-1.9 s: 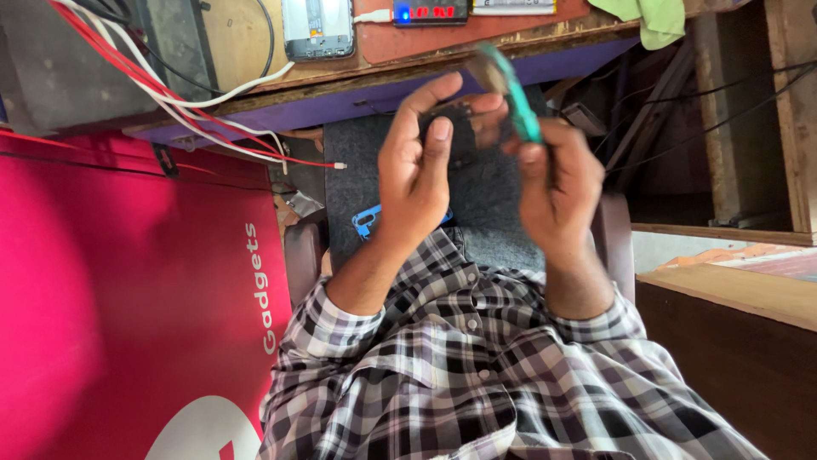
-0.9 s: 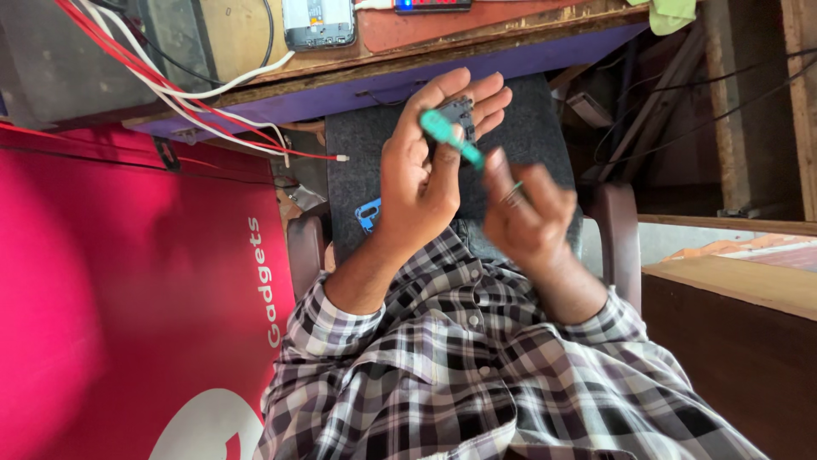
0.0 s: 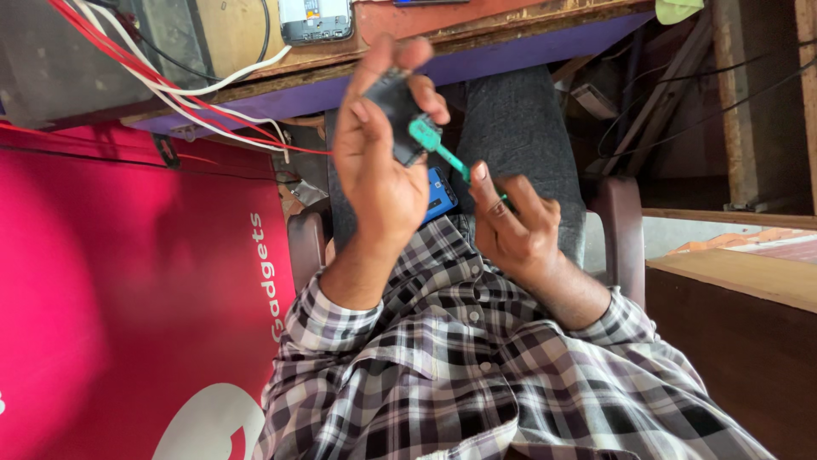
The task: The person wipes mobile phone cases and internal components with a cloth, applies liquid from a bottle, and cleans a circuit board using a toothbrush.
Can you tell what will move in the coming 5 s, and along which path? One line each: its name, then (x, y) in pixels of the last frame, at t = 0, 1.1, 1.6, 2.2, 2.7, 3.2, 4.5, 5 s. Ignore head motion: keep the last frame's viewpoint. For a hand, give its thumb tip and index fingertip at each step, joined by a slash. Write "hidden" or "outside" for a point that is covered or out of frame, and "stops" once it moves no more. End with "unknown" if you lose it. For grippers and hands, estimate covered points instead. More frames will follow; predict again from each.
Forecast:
green toothbrush: (471, 178) (448, 206) (456, 199) (451, 205) (478, 172) (464, 192) (640, 6) hidden
small black phone board cover: (400, 118) (373, 138) (387, 142) (388, 143) (438, 155) (382, 141) hidden hidden
left hand: (362, 108)/(395, 57) (293, 127)/(392, 86) (318, 114)/(384, 94) (315, 118)/(397, 95) (362, 143)/(434, 81) (306, 112)/(381, 84) (460, 192)/(436, 150) (432, 231)/(411, 185)
right hand: (483, 187)/(475, 164) (474, 204)/(453, 182) (478, 203)/(461, 183) (474, 220)/(454, 197) (483, 189)/(470, 168) (489, 201)/(471, 185) outside unknown

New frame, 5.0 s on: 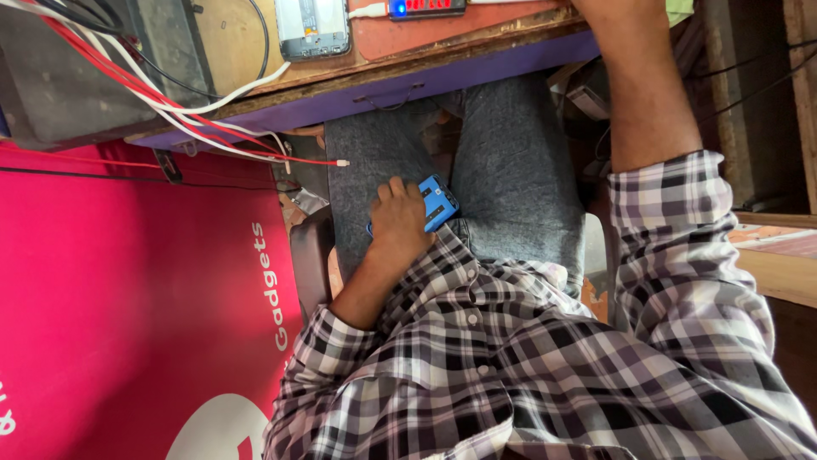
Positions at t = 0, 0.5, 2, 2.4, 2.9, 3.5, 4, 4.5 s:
green toothbrush: hidden hidden (445, 236) (454, 229) (445, 226) (503, 171) (513, 174) (477, 219)
blue phone back cover: (424, 208) (450, 192) (339, 140) (337, 155) (359, 154) (451, 210) (446, 220) (346, 158)
left hand: (431, 236)/(409, 191) (461, 193)/(434, 157) (230, 169)/(265, 78) (239, 198)/(268, 93) (291, 178)/(329, 89) (399, 164)/(450, 111) (427, 161)/(471, 138) (283, 160)/(288, 88)

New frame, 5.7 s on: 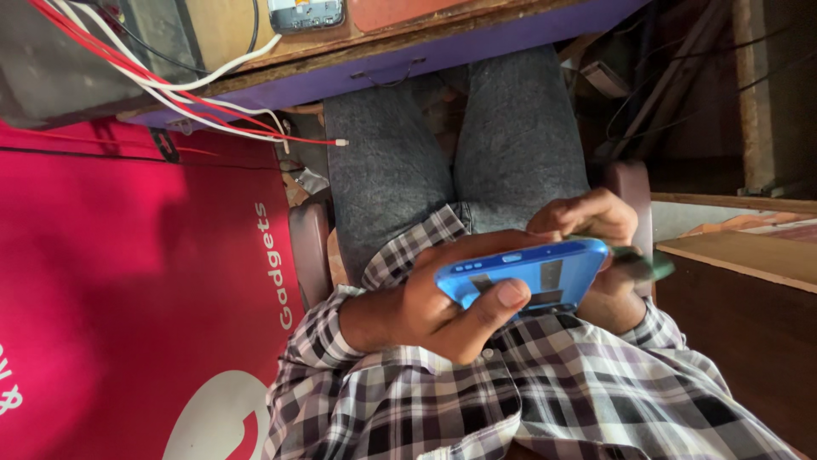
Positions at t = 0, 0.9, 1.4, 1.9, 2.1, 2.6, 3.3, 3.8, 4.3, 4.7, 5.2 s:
green toothbrush: (632, 263) (645, 70) outside (650, 15) (651, 28) (531, 142) (526, 165) (552, 142) (560, 140) (568, 148) (524, 169)
opened phone with exposed circuit board: (306, 13) (306, 13) (306, 13) outside outside (447, 165) (452, 186) (451, 188) (454, 184) (443, 178) (421, 170)
left hand: (513, 293)/(532, 246) outside unknown

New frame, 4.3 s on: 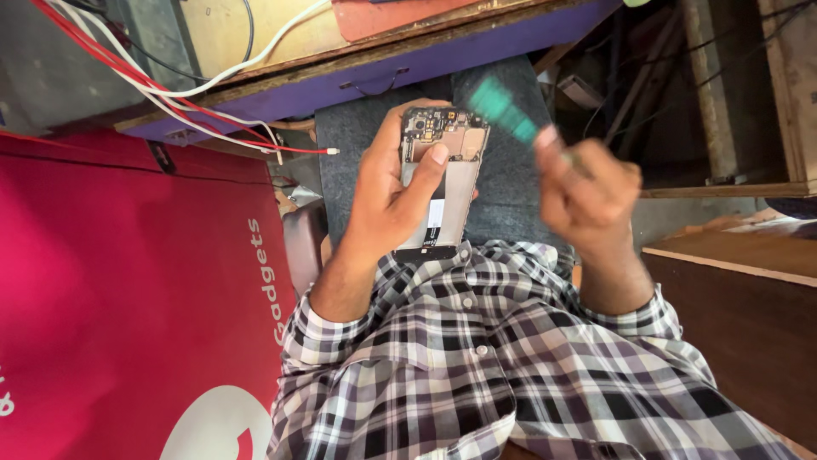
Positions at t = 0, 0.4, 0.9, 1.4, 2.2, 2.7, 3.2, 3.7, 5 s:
green toothbrush: (543, 142) (550, 149) (509, 171) (534, 157) (554, 160) (562, 159) (550, 160) (535, 161) (536, 149)
opened phone with exposed circuit board: (439, 183) (427, 176) (407, 168) (450, 165) (528, 140) (614, 135) (600, 143) (620, 125) (693, 143)
left hand: (444, 152)/(447, 114) (429, 145)/(427, 106) (413, 134)/(406, 93) (460, 150)/(442, 117) (504, 126)/(499, 86) (516, 128)/(509, 87) (503, 132)/(498, 90) (479, 105)/(464, 67) (482, 98)/(463, 68)
right hand: (554, 163)/(535, 147) (550, 159)/(541, 143) (530, 175)/(509, 159) (535, 168)/(531, 147) (558, 176)/(561, 147) (567, 182)/(582, 149) (558, 191)/(566, 151) (542, 189)/(551, 155) (546, 182)/(552, 147)

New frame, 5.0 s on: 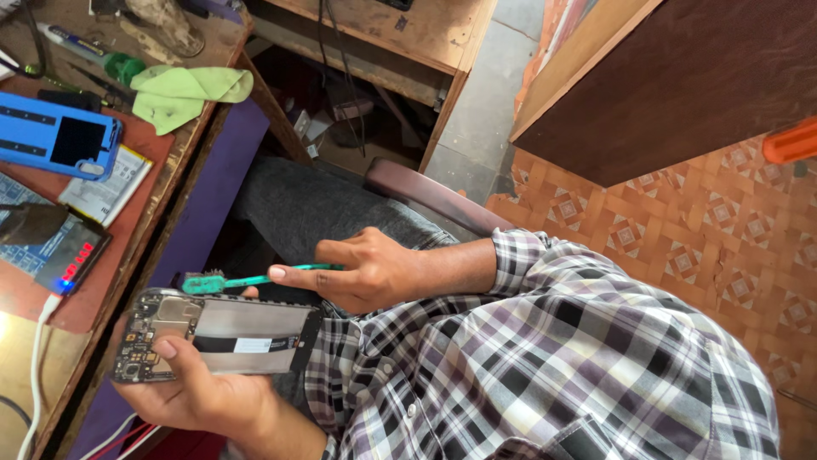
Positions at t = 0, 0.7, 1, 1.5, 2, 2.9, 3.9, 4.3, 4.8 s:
green toothbrush: (274, 277) (271, 300) (266, 308) (287, 313) (289, 311) (256, 303) (234, 310) (274, 297) hidden
opened phone with exposed circuit board: (217, 336) (205, 329) (176, 357) (112, 408) (67, 448) (165, 384) (170, 367) (147, 396) (203, 337)
left hand: (167, 330)/(144, 312) (164, 329)/(109, 302) (138, 363)/(81, 335) (53, 425)/(2, 402) outside (83, 432)/(97, 345) outside/(107, 320) (97, 423)/(68, 353) (198, 344)/(121, 309)
right hand: (317, 275)/(274, 274) (316, 297)/(269, 293) (308, 287)/(254, 300) (316, 293)/(265, 316) (305, 300)/(272, 321) (286, 294)/(247, 313) (278, 299)/(223, 317) (287, 297)/(250, 290) (238, 96)/(248, 80)

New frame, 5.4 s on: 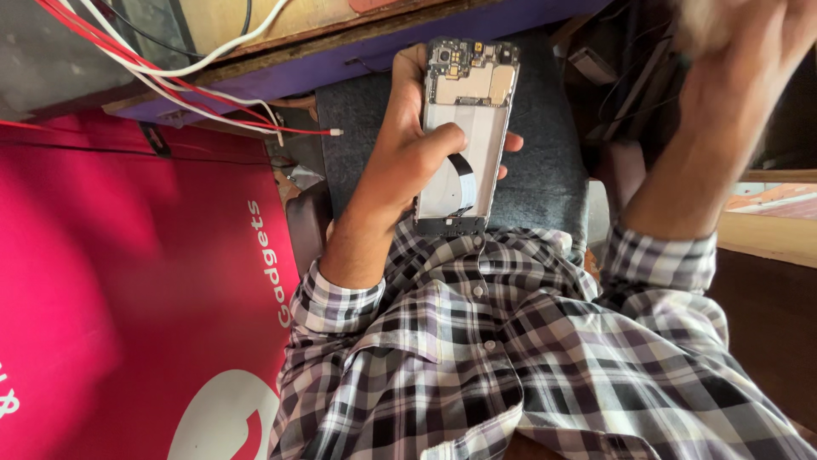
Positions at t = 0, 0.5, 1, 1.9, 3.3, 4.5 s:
green toothbrush: hidden (655, 108) (644, 108) (652, 110) (676, 94) hidden
dirty plastic bottle with nozzle: (705, 23) (608, 141) (597, 141) (603, 144) (627, 136) hidden
right hand: (710, 24)/outside (633, 140)/(625, 102) (625, 141)/(618, 105) (622, 145)/(624, 116) (649, 130)/(644, 103) unknown

